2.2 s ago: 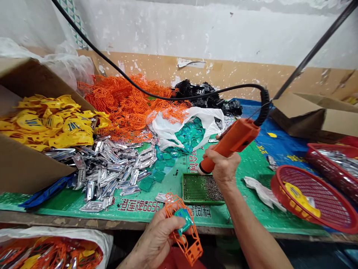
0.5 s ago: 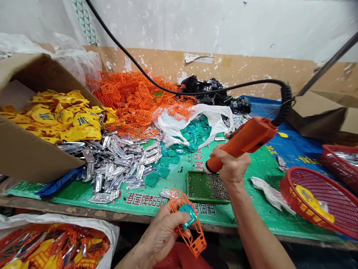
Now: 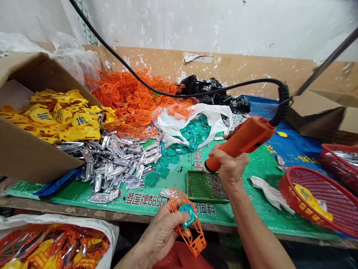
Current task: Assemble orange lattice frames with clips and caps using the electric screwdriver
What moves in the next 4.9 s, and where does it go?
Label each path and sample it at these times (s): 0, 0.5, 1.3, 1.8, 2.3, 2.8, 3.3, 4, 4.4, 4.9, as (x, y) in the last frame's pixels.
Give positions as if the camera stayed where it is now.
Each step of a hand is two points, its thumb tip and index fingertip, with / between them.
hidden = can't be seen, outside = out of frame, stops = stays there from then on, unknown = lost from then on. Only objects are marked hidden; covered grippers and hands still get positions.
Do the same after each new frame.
orange electric screwdriver: (239, 143) (244, 142) (255, 189) (252, 189) (257, 193) (278, 196) (246, 143) (236, 144) (235, 144) (240, 142)
left hand: (192, 217)/(193, 208) (192, 216)/(193, 207) (193, 218)/(192, 210) (195, 217)/(193, 209) (194, 223)/(193, 214) (195, 225)/(197, 215) (193, 214)/(192, 207) stops
right hand: (212, 148)/(218, 145) (216, 147)/(222, 147) (216, 190)/(235, 160) (212, 192)/(227, 158) (209, 198)/(221, 168) (225, 205)/(242, 166) (218, 148)/(221, 151) (211, 150)/(213, 152) (210, 150)/(214, 150) (213, 148)/(217, 149)

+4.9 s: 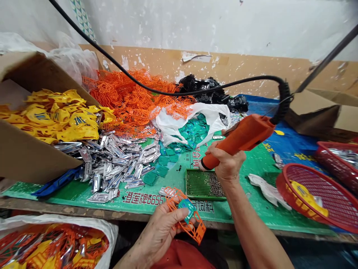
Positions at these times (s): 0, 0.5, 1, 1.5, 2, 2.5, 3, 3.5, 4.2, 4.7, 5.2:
orange electric screwdriver: (237, 140) (265, 158) (263, 180) (264, 182) (265, 182) (270, 175) (271, 173) (270, 172) (269, 173) (268, 180) (272, 185)
orange lattice frame with teal cap: (186, 215) (185, 212) (183, 212) (183, 212) (183, 211) (180, 206) (179, 207) (179, 208) (184, 214) (185, 215) (184, 218)
left hand: (190, 210)/(188, 203) (188, 208)/(185, 202) (187, 206)/(186, 199) (187, 206)/(185, 200) (186, 205)/(185, 198) (187, 209)/(186, 196) (191, 214)/(191, 203) (188, 213)/(189, 201) (189, 210)/(186, 202) (188, 206)/(185, 200) (191, 209)/(187, 202)
right hand: (211, 147)/(215, 147) (232, 162)/(241, 151) (239, 187)/(245, 152) (235, 189)/(244, 154) (237, 190)/(245, 155) (238, 185)/(244, 151) (237, 187)/(245, 153) (235, 183)/(241, 150) (233, 182)/(243, 153) (233, 185)/(244, 154) (238, 193)/(249, 157)

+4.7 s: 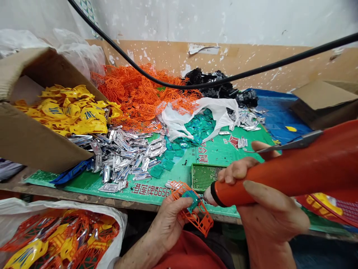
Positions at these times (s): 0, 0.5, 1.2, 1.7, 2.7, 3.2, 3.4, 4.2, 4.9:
orange electric screwdriver: (284, 174) (288, 179) (288, 183) (287, 185) (290, 183) (290, 184) (290, 184) (291, 181) (302, 185)
left hand: (195, 198)/(191, 193) (198, 201)/(193, 195) (193, 206)/(188, 203) (192, 203)/(188, 200) (197, 204)/(192, 200) (196, 203)/(192, 199) stops
right hand: (244, 178)/(257, 147) (250, 186)/(262, 151) (252, 190)/(263, 154) (253, 188)/(264, 152) (247, 189)/(261, 154) (246, 187)/(261, 154) (248, 188)/(262, 154) (235, 189)/(251, 158) (238, 192)/(255, 163)

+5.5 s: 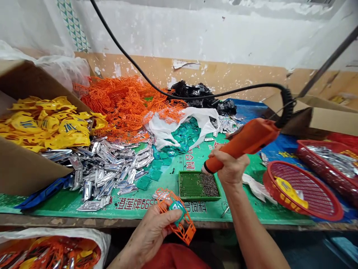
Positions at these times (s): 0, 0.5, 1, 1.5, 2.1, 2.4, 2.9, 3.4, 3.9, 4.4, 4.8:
orange electric screwdriver: (241, 145) (228, 143) (227, 143) (229, 141) hidden hidden hidden hidden hidden hidden hidden
orange lattice frame with teal cap: (177, 217) (178, 216) (179, 216) (178, 215) (177, 217) (178, 217) (178, 217) (178, 218) (177, 218) (174, 221) (171, 212)
left hand: (184, 211)/(183, 206) (180, 207)/(180, 202) (179, 205)/(182, 199) (178, 204)/(179, 200) (178, 205)/(181, 199) (179, 205)/(182, 200) (181, 204)/(183, 200) (181, 206)/(182, 203) (181, 205)/(180, 204) (179, 205)/(180, 205) (171, 206)/(174, 201)
right hand: (215, 150)/(219, 152) (207, 151)/(210, 150) (207, 150)/(210, 149) (211, 148)/(215, 148) (223, 199)/(225, 158) (215, 198)/(218, 158) (213, 200)/(218, 161) (206, 201)/(213, 163) (197, 206)/(206, 170) (199, 207)/(207, 176) (232, 167)/(239, 143)

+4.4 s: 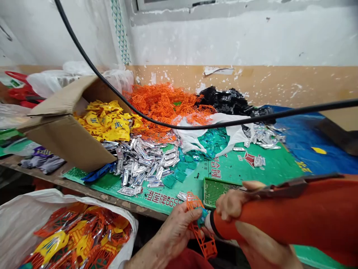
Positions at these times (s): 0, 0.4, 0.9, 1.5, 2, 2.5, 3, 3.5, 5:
orange electric screwdriver: hidden hidden (331, 142) (299, 119) stops
orange lattice frame with teal cap: (200, 224) (198, 214) (196, 206) (188, 240) (155, 206) (171, 200) (184, 194) (199, 201) (198, 215)
silver clip: (183, 197) (183, 197) (183, 197) (183, 197) (181, 195) (181, 202) (193, 209) (202, 221) hidden
left hand: (206, 210)/(205, 210) (200, 209)/(201, 204) (196, 210)/(195, 213) (196, 229)/(191, 225) (157, 192)/(158, 192) (172, 187)/(178, 191) (195, 222)/(196, 197) (192, 221)/(208, 216) (200, 244)/(208, 231)
right hand: (239, 215)/(248, 186) (280, 183)/(290, 158) (276, 151)/(284, 148) (266, 171)/(283, 167) (187, 201)/(183, 203) (180, 205)/(181, 190) (197, 212)/(196, 206) (202, 227)/(204, 223) (206, 246)/(208, 238)

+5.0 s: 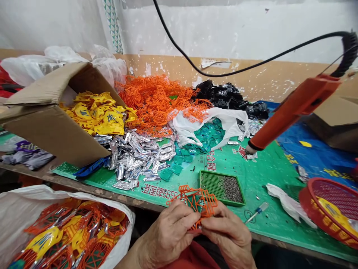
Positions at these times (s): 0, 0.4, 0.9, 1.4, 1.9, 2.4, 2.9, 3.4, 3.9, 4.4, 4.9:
orange lattice frame with teal cap: (195, 205) (195, 204) (195, 207) (196, 206) (196, 209) (199, 212) (195, 206) (199, 206) (199, 208) (198, 204) (199, 205)
silver clip: hidden (196, 229) (197, 231) (195, 230) (198, 231) (197, 227) (197, 224) (201, 226) (206, 229) (201, 220) (197, 218)
left hand: (197, 232)/(205, 219) (199, 242)/(207, 219) (197, 237)/(206, 219) (197, 235)/(204, 221) (197, 235)/(206, 227) (195, 232)/(205, 231) (193, 224)/(197, 228) (201, 226)/(202, 230) (202, 231)/(203, 233) (193, 216)/(197, 211) (190, 213)/(197, 218)
right hand: (202, 234)/(205, 226) (204, 233)/(205, 225) (203, 236)/(204, 228) (204, 233)/(201, 228) (206, 235)/(202, 230) (209, 237)/(205, 230) (210, 223)/(198, 218) (215, 230)/(207, 225) (217, 230)/(208, 227) (215, 227)/(206, 220) (217, 227)/(209, 223)

